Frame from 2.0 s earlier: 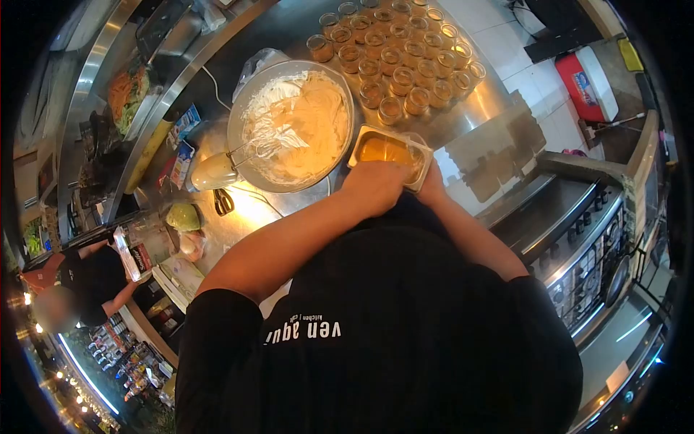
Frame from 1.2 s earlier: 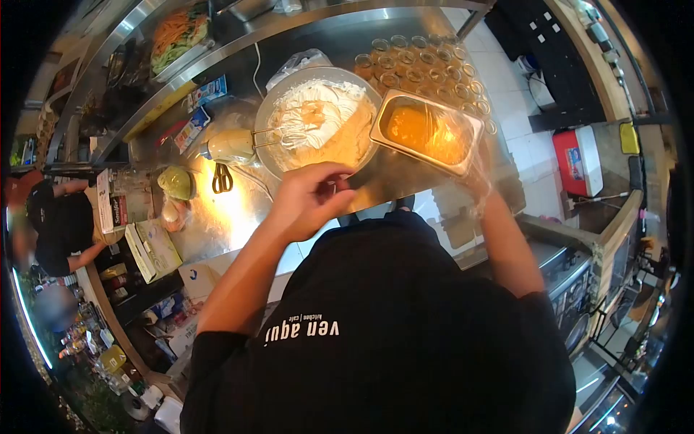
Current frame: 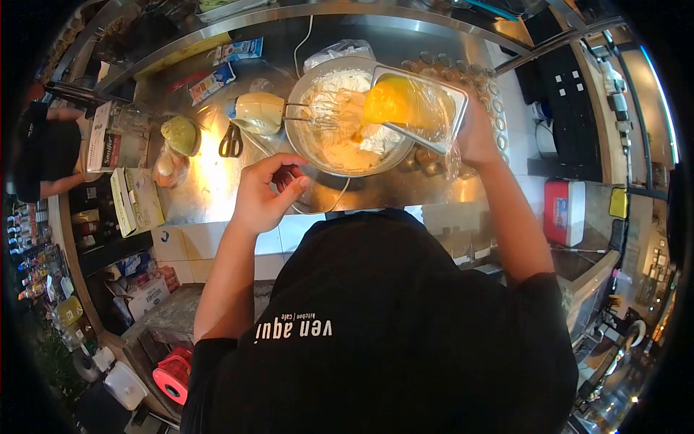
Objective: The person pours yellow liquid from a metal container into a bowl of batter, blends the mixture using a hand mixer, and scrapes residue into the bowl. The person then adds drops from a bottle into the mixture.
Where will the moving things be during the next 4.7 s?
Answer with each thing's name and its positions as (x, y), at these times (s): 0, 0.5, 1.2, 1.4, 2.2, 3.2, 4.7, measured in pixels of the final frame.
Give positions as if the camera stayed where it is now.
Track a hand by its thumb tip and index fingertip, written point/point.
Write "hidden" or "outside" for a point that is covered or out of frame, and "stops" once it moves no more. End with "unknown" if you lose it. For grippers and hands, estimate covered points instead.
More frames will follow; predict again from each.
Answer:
rectangular metal container with plastic wrap: (418, 109) (425, 98) (419, 68) (425, 82) (437, 81) (438, 101) (391, 95)
left hand: (306, 181)/(304, 164) (302, 177)/(299, 161) (290, 174)/(288, 157) (291, 173)/(289, 158) unknown
right hand: (429, 128)/(440, 86) (438, 116)/(448, 72) (446, 93)/(445, 44) (448, 108)/(449, 55) (449, 107)/(463, 68) (439, 127)/(455, 93) (444, 138)/(444, 99)

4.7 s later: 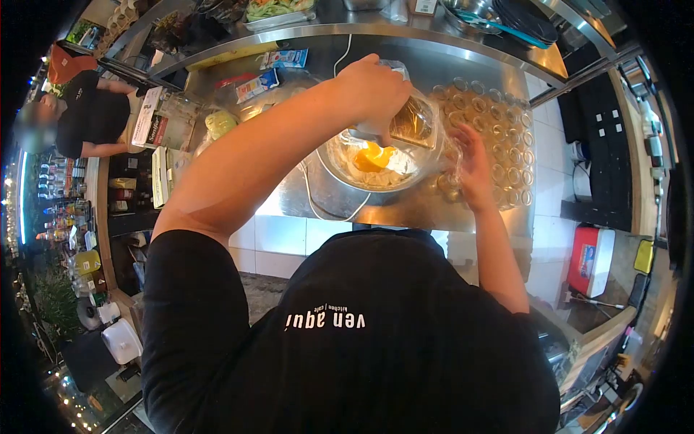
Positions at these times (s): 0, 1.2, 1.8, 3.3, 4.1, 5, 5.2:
rectangular metal container with plastic wrap: (408, 117) (438, 212) (431, 206) (426, 208) stops
cream electric hand mixer: (291, 119) (291, 119) (314, 128) (364, 128) (370, 127) (394, 116) (387, 124)
left hand: (377, 140)/(394, 95) (265, 119)/(254, 98) (304, 135)/(299, 113) (383, 111)/(357, 102) (384, 117)/(387, 98) (413, 101)/(413, 86) (406, 110)/(406, 94)
right hand: (455, 164)/(462, 126) (452, 237)/(451, 235) (446, 231)/(446, 230) (444, 238)/(443, 241) (453, 239)/(453, 238) (435, 162)/(441, 157) (432, 159)/(437, 154)

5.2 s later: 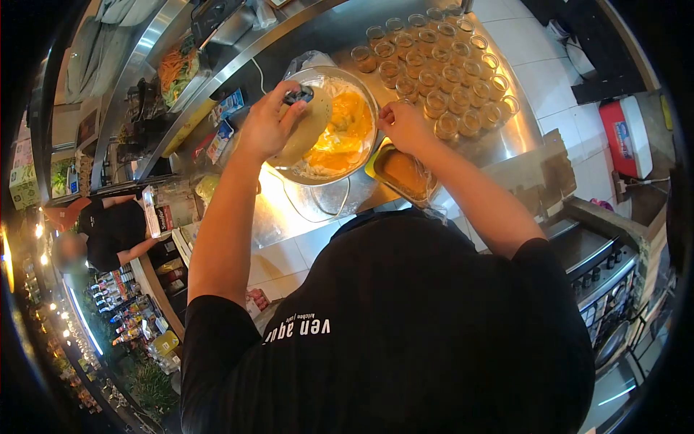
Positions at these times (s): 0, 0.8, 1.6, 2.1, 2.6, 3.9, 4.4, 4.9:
cream electric hand mixer: (300, 125) (292, 142) stops
left hand: (304, 104)/(298, 90) (287, 109)/(280, 101) (279, 101)/(272, 97) (288, 108)/(278, 103) (285, 105)/(279, 100) (281, 108)/(274, 107) (273, 106)/(266, 107) (269, 105)/(262, 107)
right hand: (378, 124)/(383, 115) (375, 120)/(381, 120) (370, 111)/(379, 114) (375, 113)/(383, 111) (376, 118)/(383, 120) (375, 106)/(382, 107) (368, 124)/(378, 126) (371, 137)/(380, 138)

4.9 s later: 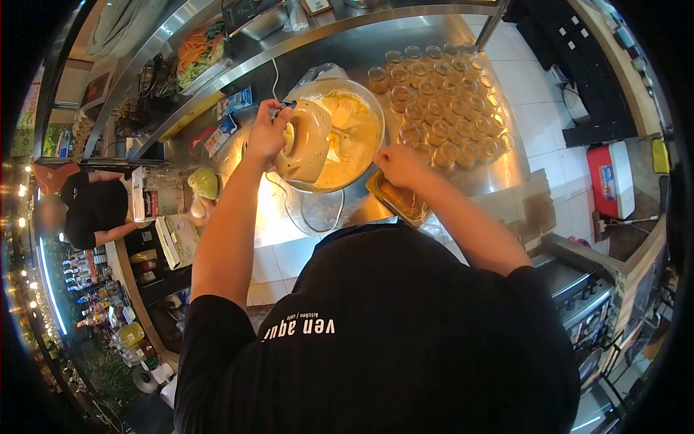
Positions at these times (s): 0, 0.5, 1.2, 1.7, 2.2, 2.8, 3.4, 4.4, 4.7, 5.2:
rectangular metal container with plastic wrap: (399, 196) (399, 196) (399, 196) (399, 196) (399, 196) (399, 196) (404, 193) (410, 169) (367, 113) (342, 99)
cream electric hand mixer: (304, 141) (302, 149) (306, 139) (300, 144) (303, 143) (291, 137) (308, 140) (276, 141) (262, 150) (276, 153)
left hand: (288, 106)/(279, 107) (294, 112)/(287, 111) (290, 106)/(283, 106) (287, 107)/(279, 108) (289, 110)/(282, 111) (289, 115)/(278, 106) (306, 122)/(299, 111) (283, 122)/(276, 109) (270, 130)/(265, 116) (284, 137)/(277, 124)
right hand: (377, 154)/(385, 156) (383, 150)/(390, 153) (380, 159)/(385, 161) (381, 153)/(386, 150) (381, 138)/(388, 135) (380, 148)/(388, 138) (440, 222)/(450, 193) (413, 190)/(423, 155) (391, 118)/(371, 81) (359, 108)/(345, 65)

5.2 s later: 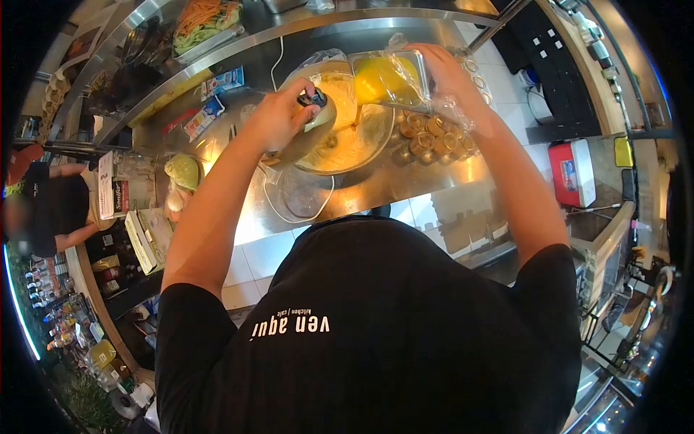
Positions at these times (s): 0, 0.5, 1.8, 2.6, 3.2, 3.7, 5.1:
rectangular metal container with plastic wrap: (389, 79) (407, 64) (376, 48) (423, 85) (430, 175) (408, 178) (421, 178)
cream electric hand mixer: (304, 127) (318, 113) (307, 98) (317, 128) (312, 121) (312, 123) (318, 132)
left hand: (316, 111)/(308, 96) (331, 94)/(324, 80) (311, 81)/(303, 68) (324, 101)/(314, 90) (312, 87)/(299, 82) (311, 85)/(302, 82) (303, 97)/(292, 101)
right hand: (409, 90)/(404, 48) (423, 77)/(416, 36) (403, 47)/(369, 25) (408, 112)/(428, 77) (420, 201)/(428, 186) (403, 197)/(421, 170) (394, 137)/(397, 147)

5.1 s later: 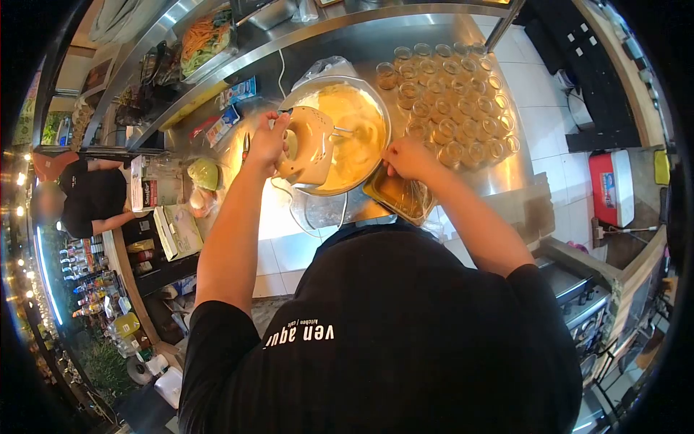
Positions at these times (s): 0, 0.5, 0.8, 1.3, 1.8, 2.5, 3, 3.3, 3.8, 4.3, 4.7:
cream electric hand mixer: (307, 145) (303, 145) (304, 138) (298, 133) (297, 133) (304, 130) (298, 133) (303, 136) (301, 131) (296, 134) (292, 135)
large round metal mixing bowl: (333, 136) (332, 134) (326, 132) (322, 131) stops
left hand: (288, 114)/(282, 117) (289, 112)/(280, 114) (284, 108)/(277, 111) (276, 109)/(269, 112) (279, 103)/(271, 106) (284, 99)/(277, 102) (275, 105)/(270, 111) (283, 105)/(277, 109) (279, 101)/(273, 106) (277, 101)/(270, 104) (275, 102)/(267, 104)
right hand: (385, 148)/(390, 158) (390, 152)/(391, 160) (379, 147)/(382, 157) (371, 155)/(379, 164) (368, 154)/(376, 158) (366, 155)/(373, 164) (364, 176)/(367, 178) (360, 162)/(363, 157) (353, 177)/(358, 168) (359, 173)/(364, 170) (358, 177)/(365, 172)

